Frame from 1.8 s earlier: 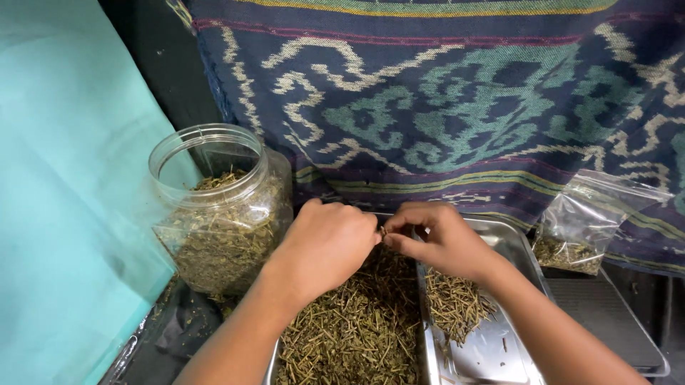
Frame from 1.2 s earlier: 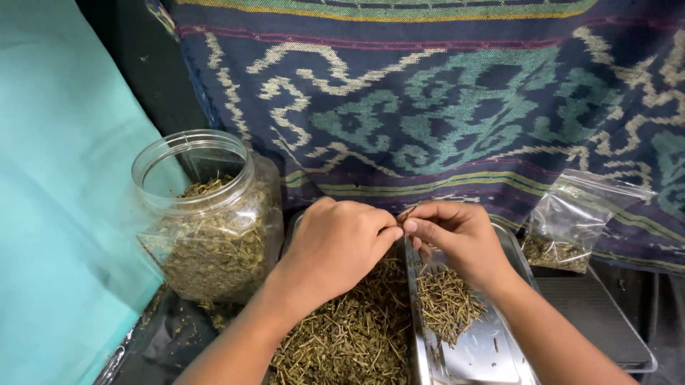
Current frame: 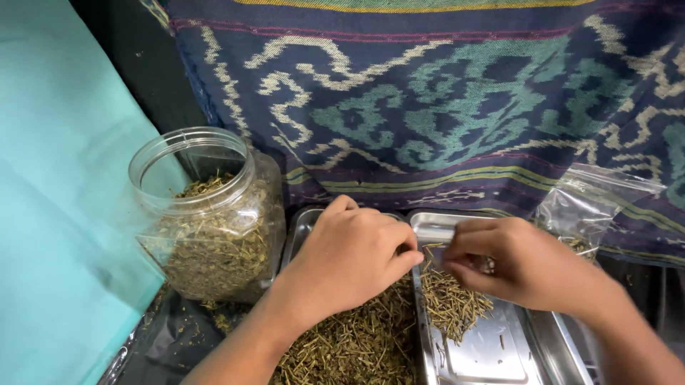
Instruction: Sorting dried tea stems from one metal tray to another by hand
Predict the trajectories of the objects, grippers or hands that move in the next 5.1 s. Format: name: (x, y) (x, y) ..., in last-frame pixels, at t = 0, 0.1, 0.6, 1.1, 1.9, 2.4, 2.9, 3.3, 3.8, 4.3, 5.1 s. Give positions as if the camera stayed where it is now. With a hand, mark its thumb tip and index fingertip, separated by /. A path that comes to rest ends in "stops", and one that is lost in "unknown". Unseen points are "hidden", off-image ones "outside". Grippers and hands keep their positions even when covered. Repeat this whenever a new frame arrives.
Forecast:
dried tea stem: hidden hidden hidden hidden hidden hidden (377, 231) (378, 218) (379, 208) (383, 190) (389, 186)
left hand: (422, 255)/(407, 256) (417, 244)/(409, 238) (396, 224)/(384, 219) (388, 216)/(380, 215) (383, 214)/(370, 213) (383, 219)/(372, 217) (379, 235)/(363, 241) (381, 222)/(358, 235) (372, 198)/(360, 217) (380, 197)/(367, 211) (370, 199)/(364, 219)
right hand: (446, 272)/(442, 274) (470, 278)/(480, 288) (378, 246)/(378, 242) (364, 236)/(364, 241) (390, 262)/(394, 268) (383, 275)/(378, 273) (383, 240)/(378, 237) (380, 234)/(382, 242) (387, 208)/(393, 216) (392, 193)/(386, 200) (388, 202)/(398, 207)

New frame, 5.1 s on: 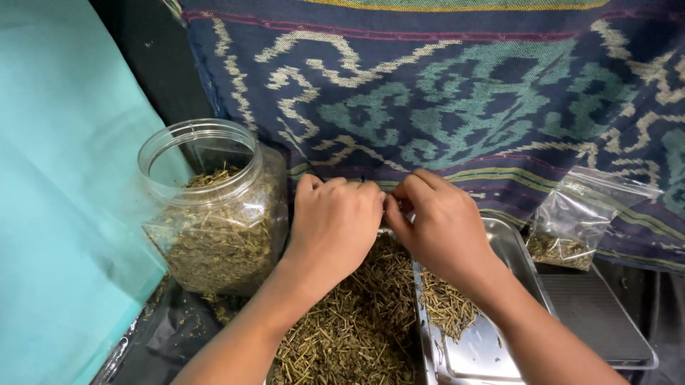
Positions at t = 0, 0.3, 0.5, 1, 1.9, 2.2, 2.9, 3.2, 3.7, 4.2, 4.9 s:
dried tea stem: (395, 182) (397, 180) (399, 179) (429, 247) (444, 263) hidden hidden hidden hidden hidden hidden
dried tea stem: hidden hidden hidden hidden hidden hidden hidden (398, 225) (400, 218) (402, 211) (401, 218)
left hand: (375, 194)/(368, 214) (382, 182)/(378, 197) (390, 186)/(392, 189) (425, 244)/(392, 263) (444, 279)/(433, 271) (417, 246)/(413, 240) (377, 234)/(372, 227) (391, 229)/(388, 236) (382, 202)/(373, 224) (397, 204)/(374, 244) (379, 200)/(368, 218)
right hand: (392, 198)/(402, 204) (393, 184)/(399, 191) (403, 184)/(405, 185) (434, 243)/(446, 254) (443, 257)/(464, 278) (508, 290)/(492, 304) (392, 252)/(394, 247) (409, 225)/(404, 221) (406, 205)/(407, 202) (405, 219)/(417, 220) (394, 209)/(405, 208)

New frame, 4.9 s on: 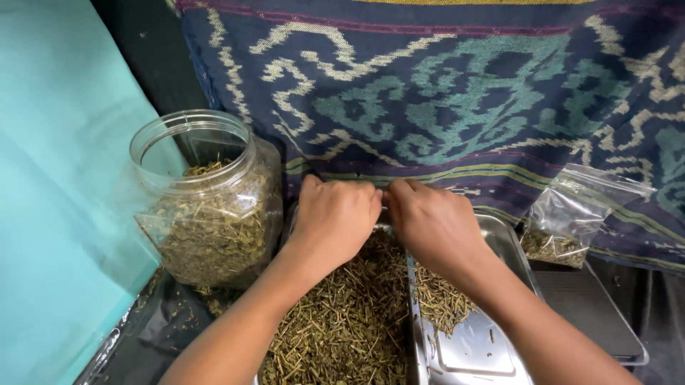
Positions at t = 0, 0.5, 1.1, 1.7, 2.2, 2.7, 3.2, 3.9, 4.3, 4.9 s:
dried tea stem: hidden hidden hidden hidden hidden hidden hidden (388, 233) (390, 226) (395, 211)
left hand: (375, 195)/(364, 213) (391, 215)/(376, 248) (438, 256)/(402, 274) (433, 233)/(392, 253) (397, 204)/(380, 212) (364, 220)/(351, 230) (340, 223)/(318, 250) (380, 226)/(357, 249) (380, 215)/(354, 237) (384, 213)/(372, 223)
right hand: (390, 204)/(402, 204) (403, 233)/(420, 243) (478, 281)/(470, 255) (475, 288)/(476, 300) (349, 256)/(346, 243) (378, 231)/(373, 227) (348, 278)/(337, 262) (392, 237)/(384, 230) (394, 235)/(398, 239) (400, 224)/(408, 228)

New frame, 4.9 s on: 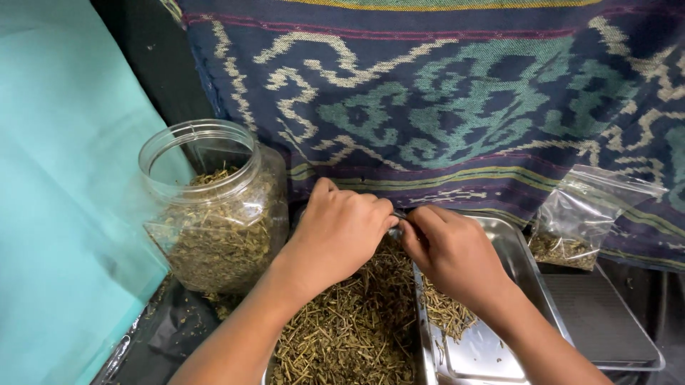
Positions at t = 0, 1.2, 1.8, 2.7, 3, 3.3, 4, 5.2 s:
dried tea stem: hidden hidden hidden (393, 241) (394, 234) (398, 227) (410, 208) hidden
left hand: (388, 217)/(377, 228) (409, 235)/(404, 238) (367, 246)/(361, 244) (389, 233)/(359, 253) (390, 233)/(369, 250) (387, 221)/(370, 241) (398, 203)/(379, 233) (380, 269)/(363, 270)
right hand: (405, 228)/(413, 232) (468, 297)/(465, 301) (379, 282)/(381, 279) (400, 251)/(399, 244) (396, 245)/(403, 240) (404, 232)/(413, 239) (417, 218)/(419, 245) (428, 289)/(418, 271)

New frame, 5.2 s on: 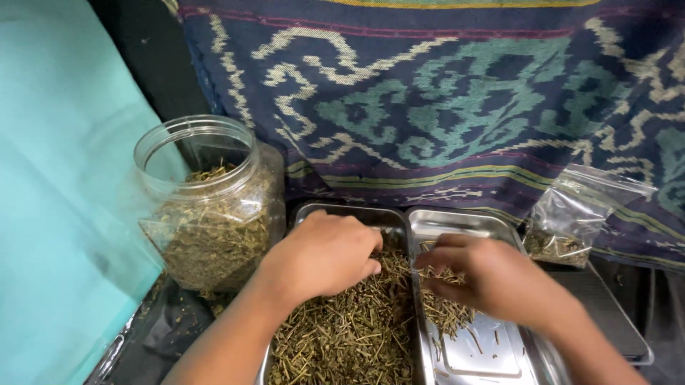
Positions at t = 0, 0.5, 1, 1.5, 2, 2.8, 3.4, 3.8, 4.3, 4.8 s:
dried tea stem: hidden hidden hidden hidden hidden hidden hidden (424, 255) (492, 350) (482, 274)
left hand: (379, 267)/(361, 268) (386, 268)/(366, 261) (410, 236)/(381, 257) (422, 245)/(387, 262) (414, 254)/(368, 272) (379, 243)/(362, 257) (385, 223)/(385, 235) (424, 249)/(405, 263) (465, 345)/(486, 355) (451, 304)/(474, 273)
right hand: (426, 287)/(416, 270) (396, 266)/(396, 259) (421, 248)/(422, 247) (426, 242)/(453, 262) (438, 285)/(447, 295) (396, 262)/(400, 256) (409, 228)/(423, 236) (430, 251)/(434, 278) (511, 340)/(501, 368) (521, 294)/(484, 286)

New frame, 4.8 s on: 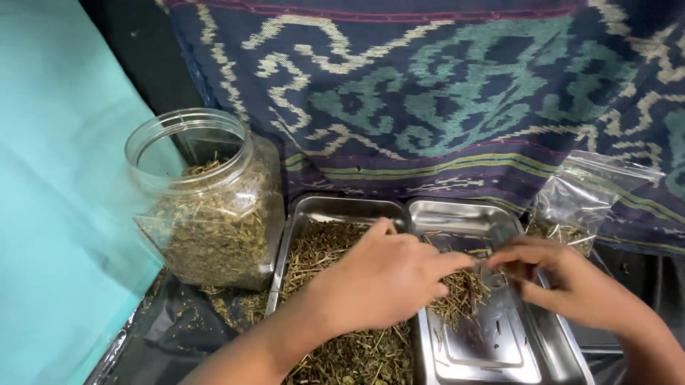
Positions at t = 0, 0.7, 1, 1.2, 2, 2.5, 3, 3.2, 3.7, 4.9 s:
left hand: (447, 293)/(471, 262) (403, 259)/(405, 264) (277, 131)/(290, 135) (205, 127)/(206, 126) (341, 267)/(326, 279) (320, 253)/(332, 277) (342, 265)/(334, 272) (342, 277)/(338, 278) (347, 359)/(333, 331) (327, 283)/(334, 308)
right hand: (521, 282)/(483, 274) (458, 300)/(454, 302) (413, 278)/(429, 287) (364, 268)/(365, 259) (429, 269)/(414, 260) (454, 283)/(445, 266) (386, 279)/(387, 271) (395, 277)/(395, 271) (483, 251)/(475, 247) (423, 294)/(412, 272)

